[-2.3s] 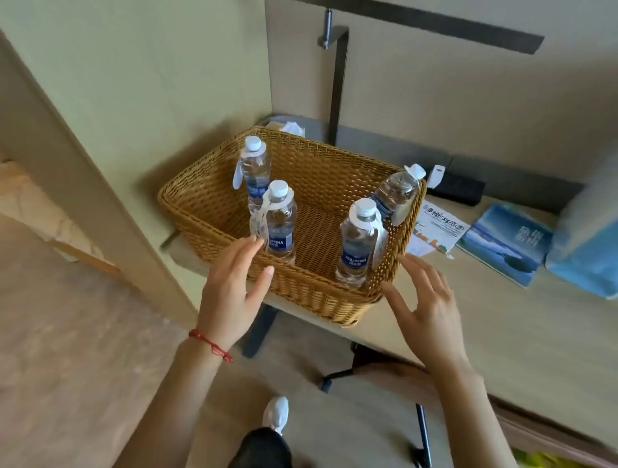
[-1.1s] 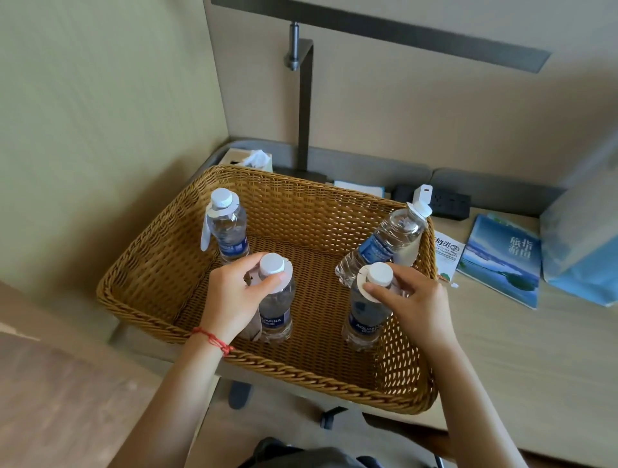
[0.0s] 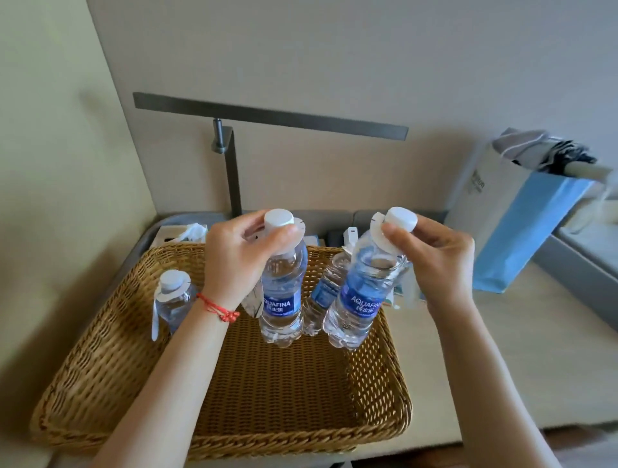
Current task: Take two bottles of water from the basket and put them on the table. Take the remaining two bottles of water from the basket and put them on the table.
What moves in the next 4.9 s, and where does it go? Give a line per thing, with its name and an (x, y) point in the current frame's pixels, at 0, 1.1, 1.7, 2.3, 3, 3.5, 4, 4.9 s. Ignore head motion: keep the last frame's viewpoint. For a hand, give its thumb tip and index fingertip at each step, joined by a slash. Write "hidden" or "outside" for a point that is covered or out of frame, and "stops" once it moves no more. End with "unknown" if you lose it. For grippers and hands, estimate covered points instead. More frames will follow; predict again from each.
clear water bottle with blue label: (282, 282) outside (599, 287) (539, 292) (520, 294) (516, 296) (514, 304) (514, 304)
clear water bottle with blue label: (367, 282) outside outside outside outside outside outside hidden
white paper bottle neck tag: (380, 234) outside outside outside outside outside hidden hidden
white paper bottle neck tag: (253, 297) outside (612, 290) hidden hidden (545, 304) (541, 290) (541, 290)
left hand: (296, 223)/(290, 205) outside outside (581, 260)/(568, 248) (569, 260)/(554, 249) (569, 263)/(552, 250) (568, 285)/(534, 274) outside
right hand: (383, 223)/(389, 213) outside outside outside outside outside outside (533, 409)/(513, 374)

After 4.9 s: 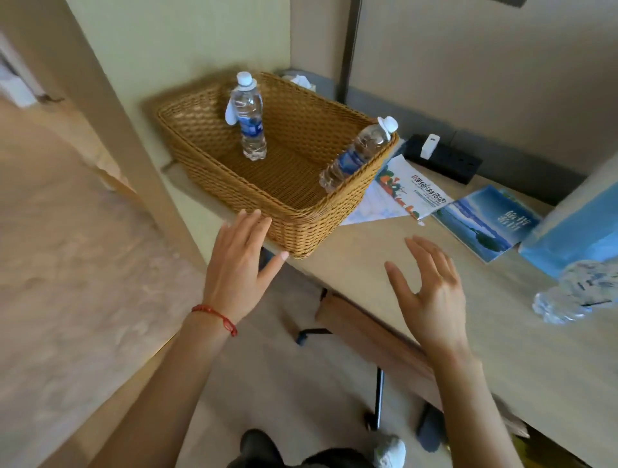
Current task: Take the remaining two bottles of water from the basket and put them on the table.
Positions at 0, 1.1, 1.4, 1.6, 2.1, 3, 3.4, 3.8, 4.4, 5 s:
clear water bottle with blue label: (249, 118) (249, 118) (249, 118) (249, 118) (250, 116) (289, 120) (293, 123) (291, 126) (283, 118) (260, 97)
clear water bottle with blue label: (357, 154) (357, 154) (357, 154) (357, 154) (357, 154) (353, 157) (357, 163) (346, 155) (333, 139) (312, 112)
white paper bottle neck tag: hidden hidden hidden hidden hidden (365, 148) (370, 156) (359, 143) (343, 122) (319, 95)
white paper bottle neck tag: (232, 110) (232, 110) (232, 110) (232, 110) hidden hidden hidden hidden hidden (234, 89)
left hand: (283, 251)/(267, 218) (231, 122)/(218, 102) (232, 96)/(224, 76) (238, 82)/(234, 65) (255, 87)/(254, 78) (297, 79)/(297, 80) (302, 81)/(305, 83) (302, 86)/(302, 86) (290, 71)/(289, 74) (263, 33)/(265, 37)
right hand: (390, 263)/(406, 244) (315, 122)/(332, 114) (310, 104)/(326, 93) (303, 95)/(319, 85) (311, 94)/(335, 90) (379, 120)/(396, 119) (383, 125)/(395, 127) (360, 119)/(371, 116) (339, 98)/(351, 83) (313, 49)/(333, 43)

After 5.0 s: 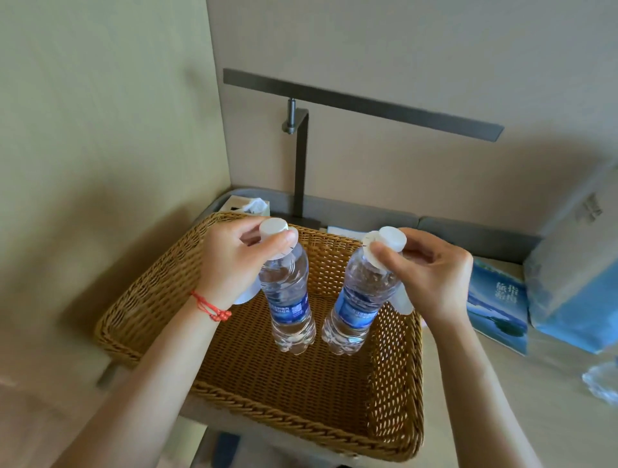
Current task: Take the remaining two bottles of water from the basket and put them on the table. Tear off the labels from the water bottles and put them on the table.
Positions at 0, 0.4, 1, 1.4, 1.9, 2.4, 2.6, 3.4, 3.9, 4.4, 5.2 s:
clear water bottle with blue label: (286, 290) (225, 320) outside outside outside outside outside (560, 358) (557, 359) stops
clear water bottle with blue label: (363, 293) (335, 356) hidden hidden hidden outside outside outside outside outside outside
white paper bottle neck tag: (400, 294) (383, 383) hidden hidden hidden hidden hidden hidden hidden outside outside
white paper bottle neck tag: (248, 290) (166, 316) outside hidden hidden hidden hidden hidden hidden (555, 344) (555, 344)
left hand: (294, 229)/(289, 226) (230, 239)/(234, 229) outside unknown
right hand: (377, 243)/(384, 223) (365, 268)/(381, 265) unknown

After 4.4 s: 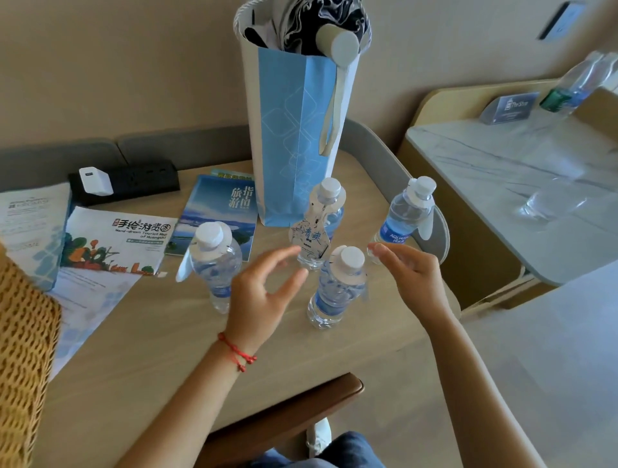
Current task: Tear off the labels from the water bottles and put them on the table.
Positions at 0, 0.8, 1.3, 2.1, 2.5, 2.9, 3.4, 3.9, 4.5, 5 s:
clear water bottle with blue label: (336, 288) (343, 287) (343, 288) (346, 285) (349, 287) (341, 285) stops
white paper bottle neck tag: (346, 270) (352, 264) (371, 257) (389, 307) (388, 305) (398, 309) stops
white paper bottle neck tag: (426, 220) (426, 220) (426, 220) (426, 220) (426, 220) (426, 220) (426, 220) (426, 220) (426, 220) (432, 205)
left hand: (308, 268)/(302, 246) (353, 290)/(333, 259) (352, 292)/(332, 258) (353, 289)/(334, 256) (356, 287)/(331, 258) (333, 303)/(320, 278) (404, 340)/(391, 310) (429, 262)/(412, 239) (414, 218)/(391, 197) (406, 220)/(394, 197)
right hand: (377, 245)/(368, 241) (352, 243)/(351, 250) (376, 232)/(374, 241) (374, 278)/(373, 285) (374, 278)/(374, 283) (392, 279)/(389, 277) (448, 303)/(446, 289) (468, 230)/(461, 220) (416, 175)/(405, 181) (415, 176)/(413, 184)

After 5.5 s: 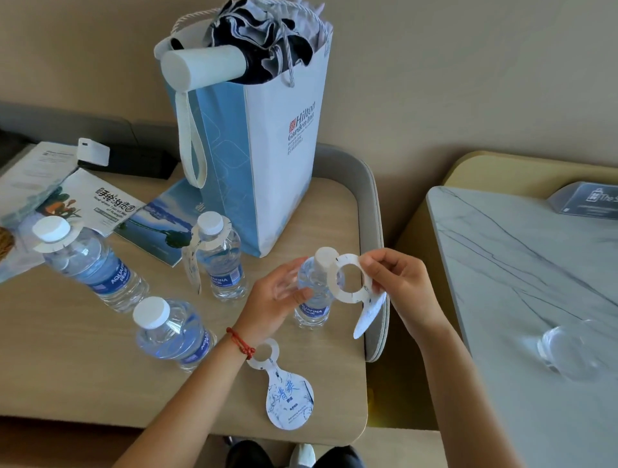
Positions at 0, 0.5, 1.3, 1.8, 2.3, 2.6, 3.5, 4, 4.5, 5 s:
clear water bottle with blue label: (221, 259) (221, 259) (221, 259) (221, 259) (221, 259) (221, 259) (207, 254) (208, 256) (197, 256) (205, 256)
white paper bottle neck tag: (365, 302) (342, 378) (342, 392) stops
white paper bottle neck tag: (191, 264) (191, 264) (191, 264) (191, 264) (191, 264) (191, 264) (191, 264) (199, 268) (194, 262) (226, 308)
left hand: (318, 290)/(310, 258) (317, 294)/(311, 259) (308, 295)/(301, 262) (259, 308)/(243, 275) (142, 250)/(141, 221) (173, 229)/(185, 214) (183, 244)/(189, 222) (194, 248)/(203, 221) (187, 245)/(196, 218) (193, 248)/(201, 220)
right hand: (361, 258)/(353, 267) (343, 327)/(339, 331) (342, 327)/(343, 324) (314, 302)/(318, 285) (232, 261)/(240, 247) (227, 243)/(230, 240) (217, 235)/(205, 228) (221, 226)/(208, 226) (214, 216)/(197, 211) (258, 261)/(249, 260)

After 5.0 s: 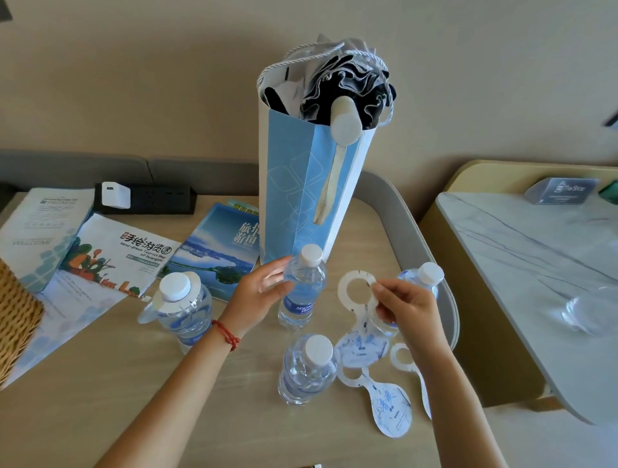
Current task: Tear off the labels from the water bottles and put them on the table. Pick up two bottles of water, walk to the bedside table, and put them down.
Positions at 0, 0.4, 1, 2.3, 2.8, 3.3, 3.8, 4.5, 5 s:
clear water bottle with blue label: (185, 313) (185, 313) (185, 313) (182, 316) (180, 317) (170, 324) (170, 324) (170, 324) (183, 320)
white paper bottle neck tag: (361, 333) (342, 361) (317, 324) stops
white paper bottle neck tag: (151, 310) (151, 310) (151, 310) (150, 296) (153, 286) (102, 307) (92, 388) (94, 397) (94, 397)
left hand: (294, 282)/(291, 254) (291, 284)/(291, 255) (290, 287)/(285, 262) (196, 336)/(170, 295) (197, 330)/(171, 290) (163, 346)/(142, 312) (58, 420)/(53, 397) (145, 361)/(140, 329) (197, 321)/(178, 274)
right hand: (375, 284)/(367, 285) (350, 317)/(345, 323) (352, 270)/(352, 258) (206, 271)/(200, 287) (200, 270)/(191, 275) (168, 291)/(155, 300) (164, 380)/(153, 386) (201, 401)/(209, 387) (289, 368)/(328, 336)

